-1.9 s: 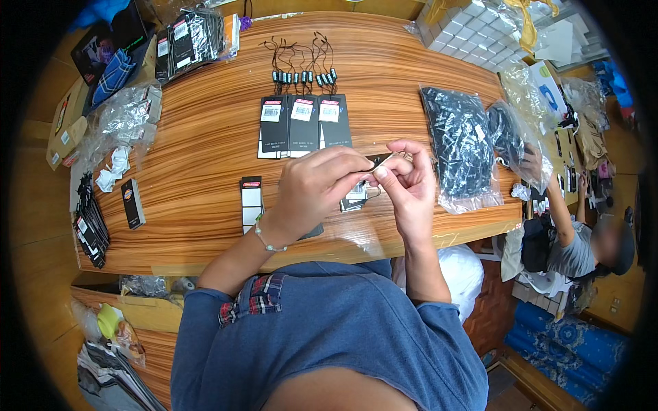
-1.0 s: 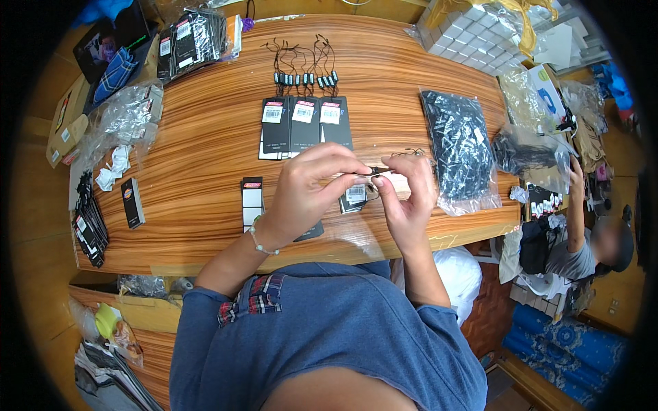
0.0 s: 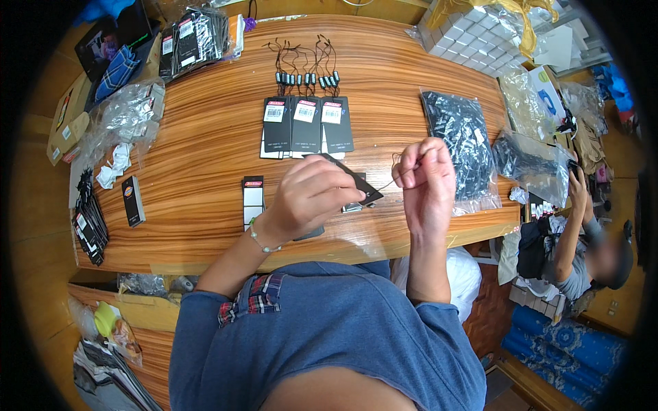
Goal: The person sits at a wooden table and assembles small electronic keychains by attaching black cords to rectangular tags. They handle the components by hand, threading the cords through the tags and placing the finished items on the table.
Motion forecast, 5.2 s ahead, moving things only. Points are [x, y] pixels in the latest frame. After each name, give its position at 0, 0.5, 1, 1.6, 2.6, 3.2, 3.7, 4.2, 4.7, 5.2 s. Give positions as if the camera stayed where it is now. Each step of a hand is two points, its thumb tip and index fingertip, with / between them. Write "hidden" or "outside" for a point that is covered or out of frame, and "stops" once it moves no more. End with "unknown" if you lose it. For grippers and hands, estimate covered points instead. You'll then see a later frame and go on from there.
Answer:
black hang tag with barcode label: [352, 181] [324, 211] [336, 218] hidden [323, 194] [318, 193] [315, 189] [301, 199] [319, 190] [312, 186]
black cord with plastic seal: [387, 185] [327, 231] [334, 225] hidden hidden hidden [350, 170] [329, 152] [349, 151] [324, 159]
narrow black and white tag: [253, 201] [253, 201] [247, 210] [298, 190] [322, 172] [239, 154] [241, 150] [337, 181] [331, 156] hidden
left hand: [348, 199]/[356, 196] [275, 200]/[267, 165] [251, 197]/[246, 176] [317, 174]/[313, 168] [326, 182]/[327, 170] [318, 179]/[325, 167] [309, 173]/[311, 167] [323, 196]/[326, 160] [322, 173]/[322, 164] [310, 164]/[308, 155]
right hand: [433, 149]/[426, 151] [389, 211]/[387, 172] [383, 209]/[387, 177] [337, 177]/[346, 155] [342, 171]/[349, 148] [344, 160]/[336, 155] [401, 135]/[394, 136] [401, 132]/[389, 129] [427, 127]/[415, 124] [349, 166]/[356, 139]

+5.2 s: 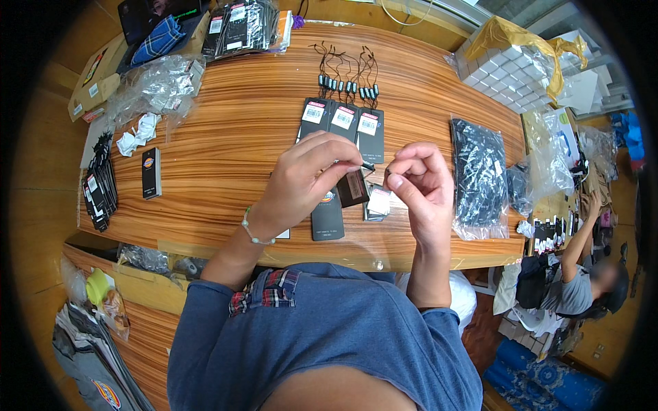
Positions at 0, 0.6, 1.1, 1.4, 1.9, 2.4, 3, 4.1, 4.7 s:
black hang tag with barcode label: [353, 189] [356, 199] [358, 202] [351, 212] [360, 198] [356, 187] [344, 133] stops
black cord with plastic seal: [368, 166] [370, 183] [374, 188] [372, 191] [414, 154] [405, 132] [368, 75] [353, 89] hidden
narrow black and white tag: hidden hidden hidden hidden hidden [336, 220] [335, 164] hidden hidden
left hand: [353, 168]/[354, 160] [355, 182]/[362, 175] [361, 186]/[367, 178] [361, 188]/[368, 183] [369, 219]/[350, 153] [364, 187]/[366, 143] [346, 118]/[344, 101] [279, 164]/[260, 132] [322, 210]/[319, 180]
right hand: [390, 177]/[400, 153] [378, 193]/[388, 171] [377, 190]/[388, 173] [373, 193]/[385, 173] [399, 154]/[385, 155] [423, 112]/[406, 122] [382, 45]/[368, 51] [359, 44]/[357, 44] [387, 208]/[391, 185]

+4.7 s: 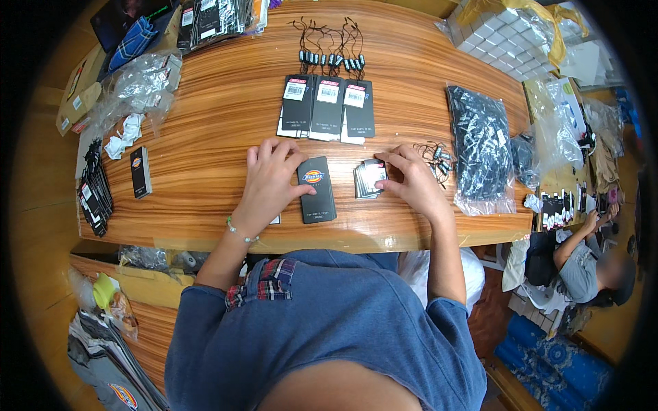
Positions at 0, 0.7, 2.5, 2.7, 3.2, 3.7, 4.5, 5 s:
black hang tag with logo: [316, 189] [307, 189] [343, 198] [364, 199] [414, 210] [402, 217] [384, 156] [383, 157]
small barcode tag: [373, 176] [369, 177] [349, 183] [368, 197] [424, 205] [411, 214] [389, 152] [390, 151]
black cord with plastic seal: hidden hidden [432, 164] [441, 175] [429, 178] [416, 194] [424, 155] hidden
left hand: [312, 191]/[306, 160] [309, 173]/[312, 161] [339, 184]/[345, 161] [356, 193]/[366, 188] [420, 200]/[425, 197] [403, 209]/[405, 204] [378, 150]/[383, 136] [377, 152]/[382, 138]
right hand: [382, 184]/[385, 160] [374, 172]/[376, 167] [430, 174]/[435, 169] [448, 167]/[452, 162] [431, 176]/[442, 170] [466, 161]/[472, 152] [429, 162]/[437, 150] [402, 158]/[411, 149]

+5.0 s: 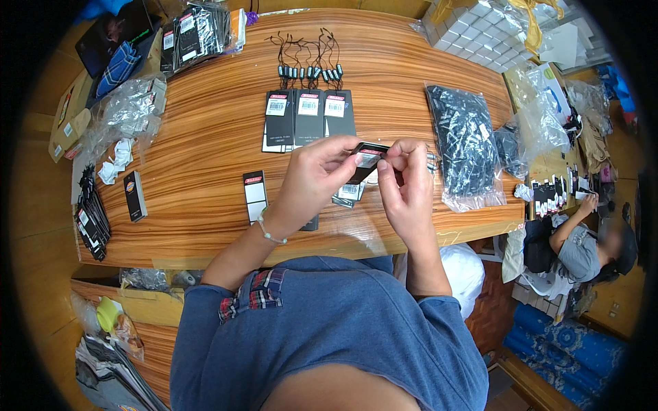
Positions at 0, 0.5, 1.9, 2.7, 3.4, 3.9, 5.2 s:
black hang tag with logo: [364, 163] [359, 162] [373, 161] [336, 139] [334, 200] [301, 177] [305, 186]
small barcode tag: [369, 157] [369, 160] hidden hidden [337, 197] hidden hidden
black cord with plastic seal: hidden hidden hidden [375, 174] [356, 172] [327, 192] hidden
narrow black and white tag: [255, 198] [255, 198] [255, 198] [255, 198] [255, 198] [258, 203] [288, 165]
left hand: [358, 159]/[362, 145] [364, 163]/[367, 152] [357, 169]/[364, 157] [357, 177]/[366, 167] [323, 194]/[328, 162] [258, 199]/[251, 165] [292, 168]/[290, 153]
right hand: [383, 163]/[390, 153] [385, 163]/[393, 152] [377, 164]/[383, 142] [379, 162]/[370, 156] [420, 147]/[408, 143] [380, 181]/[383, 166] [312, 161]/[320, 159]

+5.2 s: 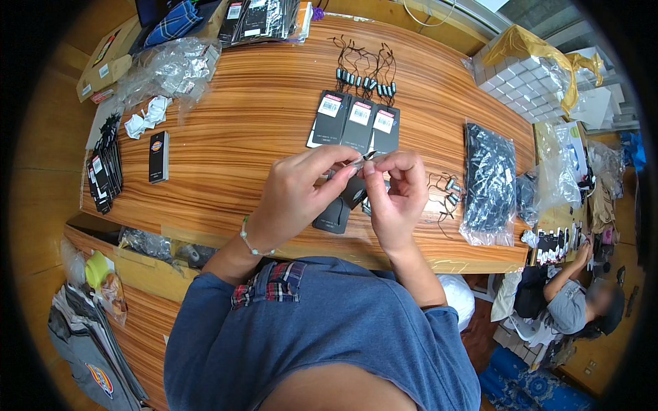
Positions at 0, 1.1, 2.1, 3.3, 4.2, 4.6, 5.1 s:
black hang tag with logo: [355, 190] [351, 192] [368, 200] [352, 175] [360, 183] [356, 186] [352, 191]
black cord with plastic seal: hidden hidden [383, 158] [408, 156] [372, 163] [368, 166] [371, 172]
narrow black and white tag: [347, 166] [322, 131] [371, 205] [373, 167] hidden hidden hidden
left hand: [350, 170]/[352, 155] [344, 176]/[355, 168] [364, 181]/[359, 156] [361, 181]/[359, 164] [363, 169]/[365, 155] [359, 168]/[365, 159] [367, 175]/[373, 166]
right hand: [366, 168]/[375, 168] [375, 167]/[370, 160] [434, 144]/[419, 141] [454, 143]/[448, 132] [385, 166]/[392, 160] [376, 167]/[383, 159] [382, 174]/[386, 164]

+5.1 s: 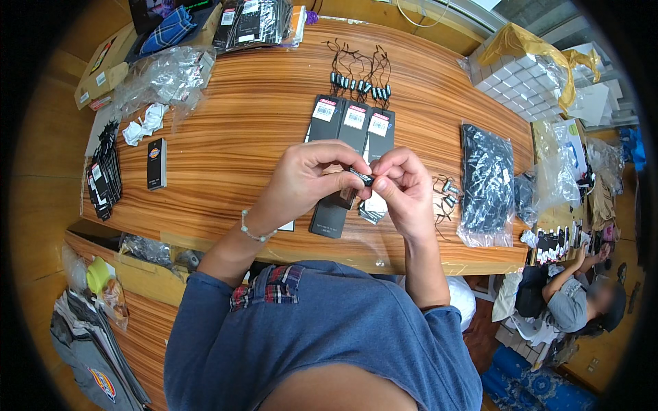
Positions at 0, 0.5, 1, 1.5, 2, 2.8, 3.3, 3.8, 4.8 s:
black hang tag with logo: [347, 196] [344, 209] [338, 191] [341, 203] [376, 138] stops
small barcode tag: hidden [349, 205] [343, 189] [352, 190] [381, 124] stops
black cord with plastic seal: [363, 178] [363, 186] [384, 150] [405, 148] [416, 90] [380, 93] [388, 94] stops
black hang tag with logo: [329, 215] [329, 215] [329, 215] [329, 215] [329, 215] [329, 215] [329, 215] [343, 208] [391, 223]
small barcode tag: [378, 200] [378, 200] [378, 200] [378, 200] [378, 200] [378, 200] [378, 200] [379, 200] [361, 214]
left hand: [360, 181]/[366, 172] [359, 188]/[364, 177] [344, 165]/[344, 129] [355, 185]/[364, 164] [382, 116]/[383, 106] [357, 130]/[352, 101] [327, 204]/[328, 162] [327, 204]/[329, 174] [352, 206]/[361, 203]
right hand: [374, 180]/[379, 170] [369, 184]/[376, 172] [371, 166]/[367, 161] [398, 146]/[383, 150] [468, 56]/[451, 60] [386, 48]/[381, 54] [389, 180]/[392, 168] [386, 197]/[391, 184] [447, 184]/[455, 188]

